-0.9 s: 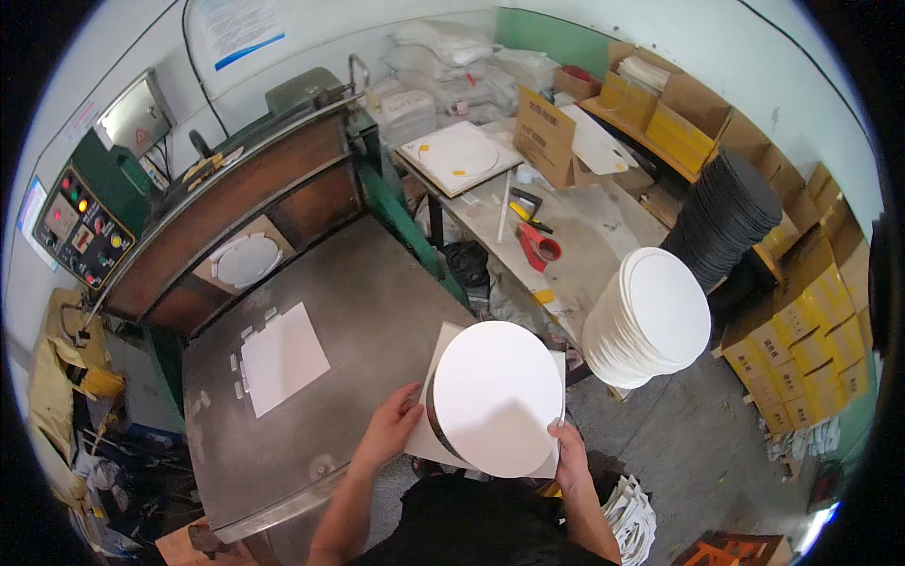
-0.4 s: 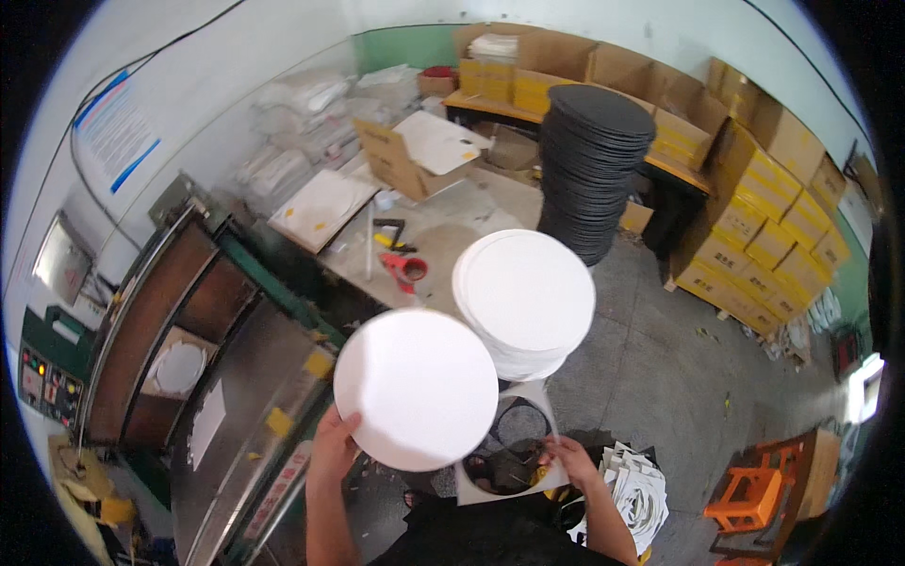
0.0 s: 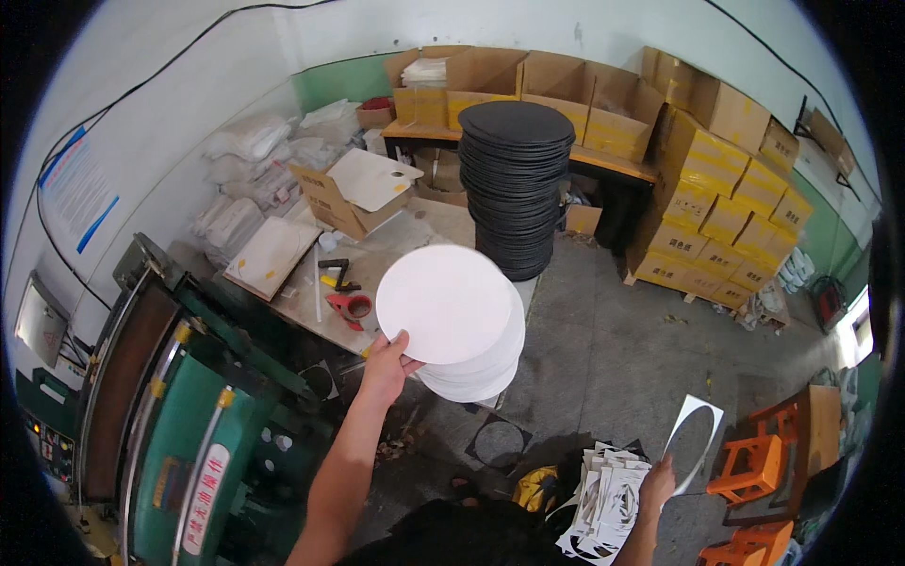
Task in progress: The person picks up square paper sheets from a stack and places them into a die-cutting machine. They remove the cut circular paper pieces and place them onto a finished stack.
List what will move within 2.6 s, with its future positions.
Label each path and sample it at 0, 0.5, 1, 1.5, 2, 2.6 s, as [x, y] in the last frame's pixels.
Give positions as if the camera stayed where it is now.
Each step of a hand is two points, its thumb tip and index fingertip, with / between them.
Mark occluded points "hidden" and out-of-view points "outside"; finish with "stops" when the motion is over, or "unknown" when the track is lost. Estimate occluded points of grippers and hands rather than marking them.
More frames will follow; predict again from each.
left hand: [403, 333]/[408, 325] [334, 382]/[332, 376] outside unknown
right hand: [659, 465]/[659, 463] [526, 507]/[526, 504] [449, 449]/[454, 452] [363, 538]/[366, 532] [217, 475]/[222, 475] [214, 447]/[214, 447]

